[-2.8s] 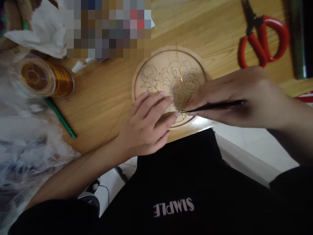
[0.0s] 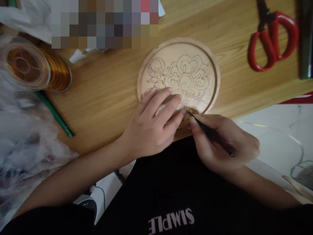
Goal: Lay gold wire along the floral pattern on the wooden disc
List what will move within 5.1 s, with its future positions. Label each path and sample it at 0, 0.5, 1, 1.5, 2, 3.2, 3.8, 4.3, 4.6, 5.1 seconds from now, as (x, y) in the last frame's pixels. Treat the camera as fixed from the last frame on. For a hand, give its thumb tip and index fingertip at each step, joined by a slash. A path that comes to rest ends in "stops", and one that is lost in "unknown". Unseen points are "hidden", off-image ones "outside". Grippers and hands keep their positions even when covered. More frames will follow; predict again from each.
round wooden disc with floral pattern: (179, 82) (179, 82) (179, 82) (176, 99) (174, 98) (174, 96) stops
black tweezers: (210, 133) (218, 132) (239, 129) (251, 123) (246, 119) (231, 123) (231, 122) (234, 118) (234, 119) (236, 115)
strand of gold wire: (259, 126) (281, 129) (310, 100) outside outside (292, 38) (263, 38) (222, 51) (210, 57) (187, 55)
left hand: (175, 127)/(184, 116) (174, 126)/(183, 114) (185, 129)/(188, 115) (200, 128)/(200, 113) (191, 136)/(196, 115) (191, 131)/(195, 108) (189, 131)/(196, 111) (191, 131)/(196, 110) (192, 131)/(195, 109) (193, 131)/(194, 108)
right hand: (191, 127)/(193, 115) (196, 125)/(200, 116) (209, 122)/(223, 115) (223, 118)/(236, 112) (219, 115)/(234, 106) (205, 116)/(211, 111) (204, 114)/(209, 109) (206, 116)/(209, 110) (206, 116)/(209, 109) (209, 117)/(210, 109)

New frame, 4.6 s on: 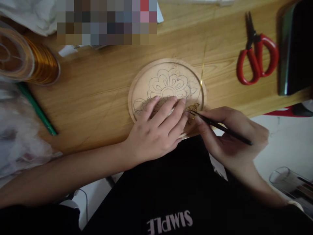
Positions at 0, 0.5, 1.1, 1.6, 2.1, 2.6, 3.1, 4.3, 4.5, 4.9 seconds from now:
black tweezers: (221, 127) (222, 124) (231, 122) (226, 122) (224, 123) (225, 121) (240, 116) (224, 123) (226, 121) (229, 120)
strand of gold wire: (202, 68) (182, 63) (179, 64) (182, 60) (155, 82) (147, 85) (148, 96) (139, 120) (137, 121) (148, 119)
right hand: (196, 123)/(199, 116) (199, 124)/(199, 116) (202, 120)/(207, 113) (198, 119)/(201, 114) (200, 124)/(199, 115) (202, 122)/(200, 115) (206, 118)/(212, 112) (205, 120)/(202, 116) (203, 121)/(202, 114) (202, 120)/(206, 114)

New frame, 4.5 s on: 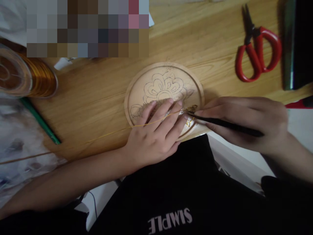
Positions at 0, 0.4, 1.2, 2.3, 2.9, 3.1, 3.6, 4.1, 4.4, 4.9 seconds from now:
black tweezers: (224, 123) (227, 122) (219, 132) (224, 125) (225, 123) (224, 123) (225, 125) (220, 129) (221, 129) (218, 133)
strand of gold wire: (134, 127) (145, 125) (142, 129) (140, 130) (144, 127) (143, 127) (144, 130) (145, 130) (130, 140) (136, 132)
right hand: (201, 123)/(198, 117) (199, 122)/(202, 117) (200, 125)/(196, 123) (199, 121)/(201, 119) (199, 124)/(197, 121) (199, 122)/(198, 120) (199, 123)/(201, 120) (198, 125)/(198, 121) stops

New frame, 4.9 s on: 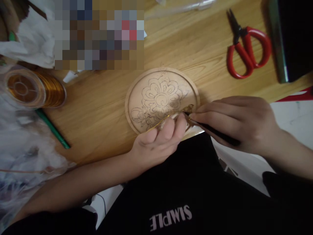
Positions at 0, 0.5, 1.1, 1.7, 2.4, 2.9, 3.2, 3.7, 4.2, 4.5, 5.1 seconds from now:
black tweezers: (212, 129) (217, 123) (223, 116) (218, 115) (227, 101) (220, 116) (221, 116) (220, 118) stops
strand of gold wire: (137, 134) (109, 139) (111, 137) (107, 138) (115, 140) (114, 142) (121, 143) (128, 151) (129, 153) (130, 153) (128, 151)
left hand: (178, 137)/(182, 121) (178, 136)/(183, 117) (180, 136)/(183, 115) (180, 136)/(183, 116) (181, 135)/(181, 117) (179, 135)/(182, 116) (178, 136)/(182, 116) (178, 137)/(178, 117) (195, 136)/(186, 117) (190, 135)/(181, 118) (190, 133)/(181, 118)

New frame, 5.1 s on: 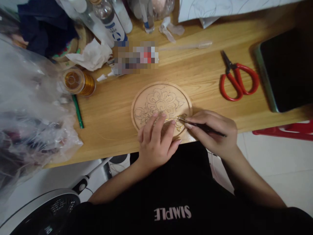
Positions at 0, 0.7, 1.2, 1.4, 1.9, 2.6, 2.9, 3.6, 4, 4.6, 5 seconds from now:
black tweezers: (203, 127) (208, 124) (202, 120) (202, 118) (203, 118) (203, 119) (204, 119) (203, 120) (203, 116) (202, 117) (200, 120)
strand of gold wire: (125, 136) (124, 136) (132, 134) (133, 132) (133, 134) (133, 133) (134, 133) (134, 132) (134, 132) (131, 134) (129, 140)

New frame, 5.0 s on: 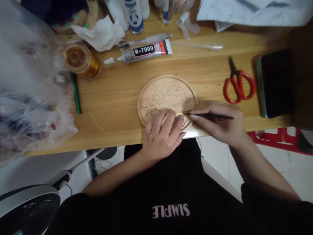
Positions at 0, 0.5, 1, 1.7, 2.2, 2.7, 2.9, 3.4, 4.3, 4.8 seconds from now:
round wooden disc with floral pattern: (167, 104) (167, 104) (167, 104) (167, 104) (167, 104) (167, 104) (167, 104) (167, 104) (165, 100) (153, 100)
black tweezers: (209, 116) (206, 123) (205, 125) (206, 123) (206, 125) (204, 128) (216, 125) (223, 128) (210, 119) (222, 114)
strand of gold wire: (134, 129) (143, 131) (173, 117) (172, 118) (174, 118) (182, 116) (185, 114) (187, 120) (174, 149) hidden
left hand: (184, 130)/(182, 118) (185, 130)/(183, 118) (185, 131)/(185, 116) (184, 128)/(182, 118) (182, 130)/(185, 116) (183, 130)/(183, 117) (182, 131)/(184, 117) (179, 133)/(182, 117) (137, 119)/(142, 90) (139, 104)/(132, 88)
right hand: (191, 118)/(191, 117) (191, 120)/(191, 119) (190, 122)/(191, 118) (191, 121)/(191, 116) (192, 122)/(192, 117) (191, 124)/(191, 122) (200, 119)/(200, 117) (209, 122)/(208, 119) (200, 117)/(200, 105) (213, 113)/(208, 102)

